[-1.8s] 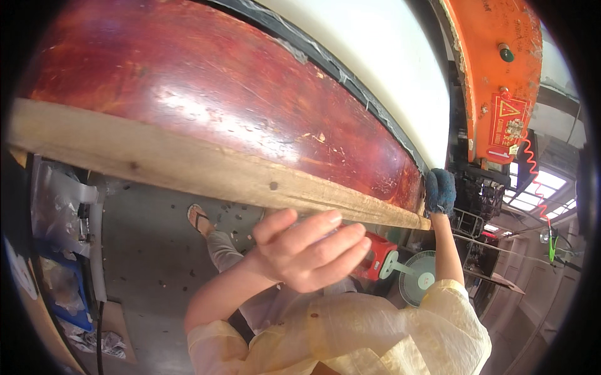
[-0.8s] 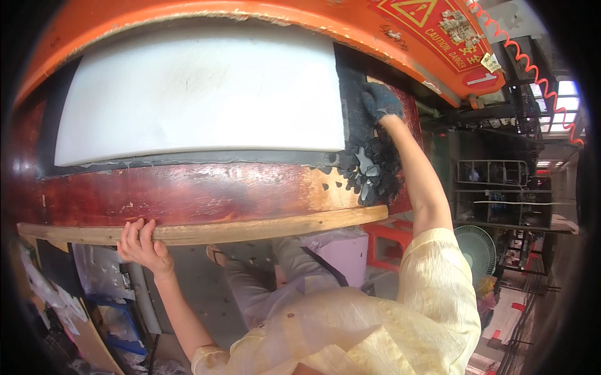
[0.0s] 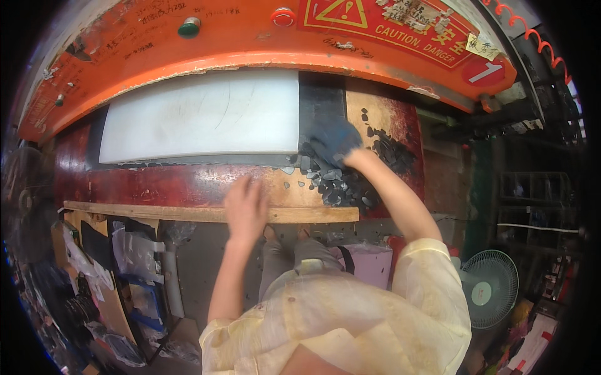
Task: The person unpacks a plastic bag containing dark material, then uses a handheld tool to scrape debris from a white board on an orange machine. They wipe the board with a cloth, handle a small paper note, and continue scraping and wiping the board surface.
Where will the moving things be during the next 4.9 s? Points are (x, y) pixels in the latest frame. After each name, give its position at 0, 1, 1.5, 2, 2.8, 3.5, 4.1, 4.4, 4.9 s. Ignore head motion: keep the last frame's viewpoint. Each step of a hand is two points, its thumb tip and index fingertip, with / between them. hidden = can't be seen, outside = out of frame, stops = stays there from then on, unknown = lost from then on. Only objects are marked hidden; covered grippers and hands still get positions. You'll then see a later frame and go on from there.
pile of dark cut scraps: (346, 178) (354, 176) (348, 178) (357, 178) (365, 174) (402, 167) (408, 165) (368, 158) (363, 157)
white bag: hidden hidden (419, 162) (419, 162) (419, 162) (419, 162) (393, 172) (407, 166) (410, 172)
left hand: (264, 198)/(256, 182) (331, 185)/(320, 160) (299, 178)/(282, 163) (319, 198)/(298, 172) (368, 202)/(353, 165) (400, 174)/(404, 145) (410, 140)/(414, 130) (321, 167)/(323, 159) (278, 168)/(284, 137)
right hand: (312, 137)/(313, 130) (315, 104)/(313, 96) (319, 120)/(316, 113) (328, 176)/(323, 167) (354, 134)/(350, 118) (398, 136)/(394, 133) (421, 158)/(417, 156) (431, 155)/(428, 151) (347, 168)/(347, 163)

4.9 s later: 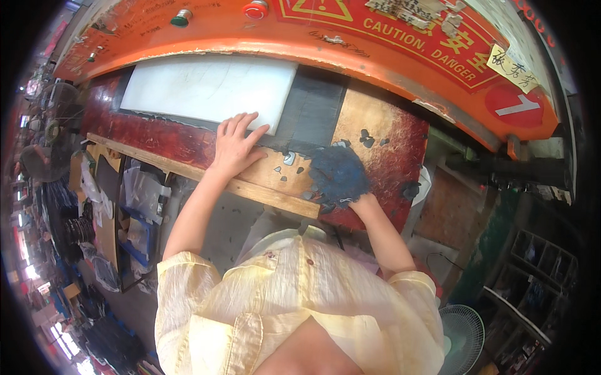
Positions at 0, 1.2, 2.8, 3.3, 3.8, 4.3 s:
pile of dark cut scraps: (343, 164) (333, 167) (327, 164) (343, 155) (349, 146) (351, 143)
left hand: (259, 152)/(266, 125) (264, 126)/(272, 117) (288, 123)/(292, 120) stops
right hand: (317, 171)/(318, 166) (259, 156)/(262, 150) (276, 167)/(278, 162) (331, 160)/(336, 158) (321, 156)/(326, 151) (336, 154)/(340, 154)

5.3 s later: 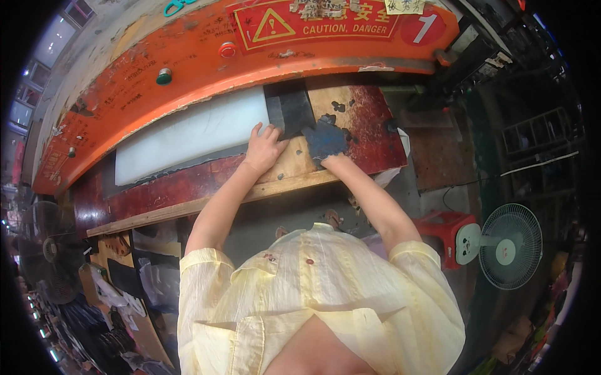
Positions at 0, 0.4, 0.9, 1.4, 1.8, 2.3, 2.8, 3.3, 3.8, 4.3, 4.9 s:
pile of dark cut scraps: (333, 127) (333, 125) (336, 132) (344, 141) (345, 141) (343, 132) (341, 131) (357, 132) (373, 128) (394, 129) hidden
left hand: (280, 146)/(285, 141) (271, 162)/(273, 161) (248, 175)/(253, 172) (238, 183)/(242, 181) (258, 175)/(259, 173) (336, 162)/(332, 160) (327, 160)/(319, 150) (353, 161)/(340, 138) (306, 148)/(307, 143) (308, 158)/(308, 153) (313, 158)/(313, 155)
right hand: (309, 140)/(306, 132) (310, 135)/(310, 133) (295, 167)/(297, 166) (273, 181)/(278, 175) (350, 166)/(348, 151) (344, 140)/(347, 135) (324, 128)/(326, 123) (331, 110)/(329, 103) (334, 166)/(330, 154) (366, 117)/(365, 114) (349, 136)/(347, 134)

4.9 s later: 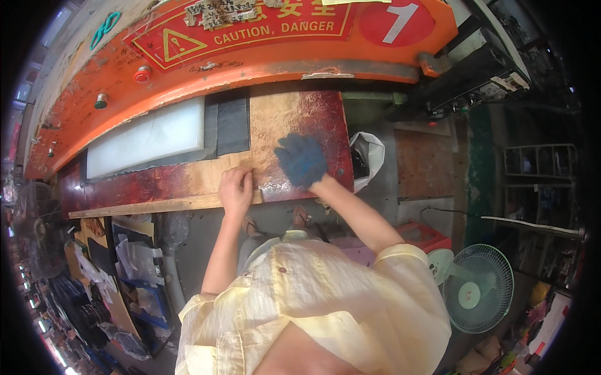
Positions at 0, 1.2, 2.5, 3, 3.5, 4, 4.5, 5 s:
white plastic cutting board: (146, 137) (146, 137) (140, 163) (161, 158) (160, 155) (161, 157) (142, 161) (146, 158)
left hand: (248, 173)/(248, 171) (178, 204)/(175, 198) (94, 189)/(99, 190) (95, 183)/(99, 182) (94, 183)/(98, 183) (96, 181)/(101, 181) (97, 180)/(100, 180) (101, 186)/(102, 184)
right hand: (293, 151)/(292, 148) (231, 149)/(238, 140) (228, 190)/(247, 199) (202, 168)/(216, 166) (170, 128)/(177, 127) (200, 222)/(203, 223) (207, 207)/(217, 206) (226, 198)/(242, 200)

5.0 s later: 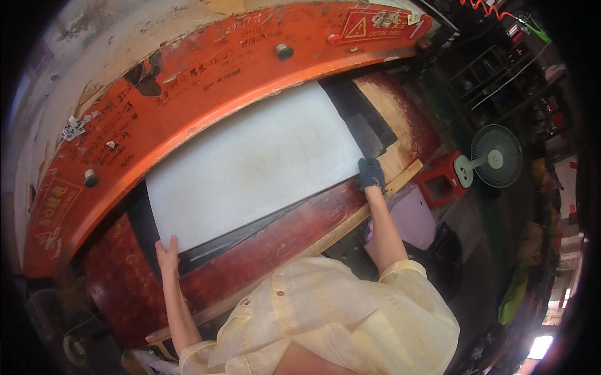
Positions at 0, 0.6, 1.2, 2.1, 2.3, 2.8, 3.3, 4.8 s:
white plastic cutting board: (254, 164) (262, 161) (265, 156) (259, 161) (259, 159) (260, 162) (259, 162) (245, 170)
left hand: (173, 238)/(168, 239) (190, 243)/(178, 243) (217, 277)/(200, 276) (228, 269)/(221, 266) (229, 268)/(223, 264) (180, 255)/(166, 254) (178, 242)/(174, 246) (140, 222)/(153, 232)
right hand: (361, 160)/(366, 160) (364, 146)/(372, 146) (322, 49)/(338, 37) (365, 146)/(371, 144) (364, 145)/(371, 145) (361, 141)/(369, 142) (357, 141)/(368, 139) (360, 152)/(355, 162)

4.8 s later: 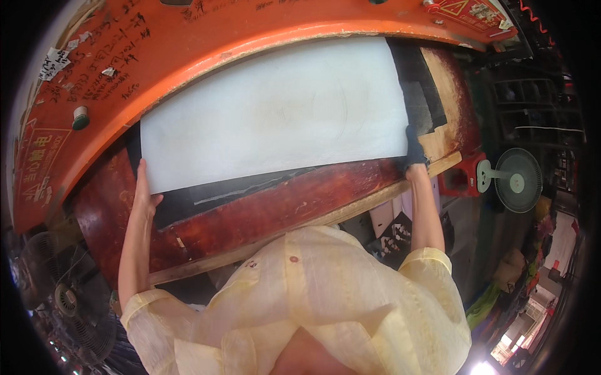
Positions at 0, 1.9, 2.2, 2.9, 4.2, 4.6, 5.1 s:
white plastic cutting board: (277, 111) (281, 94) (280, 94) (278, 95) (290, 92) (288, 88) (289, 87)
left hand: (142, 158)/(156, 168) (184, 140)/(182, 118) (184, 141)/(180, 120) (185, 136)/(179, 119) (184, 135)/(179, 124) (184, 133)/(183, 115) (182, 139)/(183, 114)
right hand: (408, 126)/(397, 133) (368, 139)/(365, 134) (371, 114)/(366, 115) (362, 111)/(362, 110) (356, 103)/(353, 105) (323, 153)/(323, 163) (366, 122)/(365, 125)

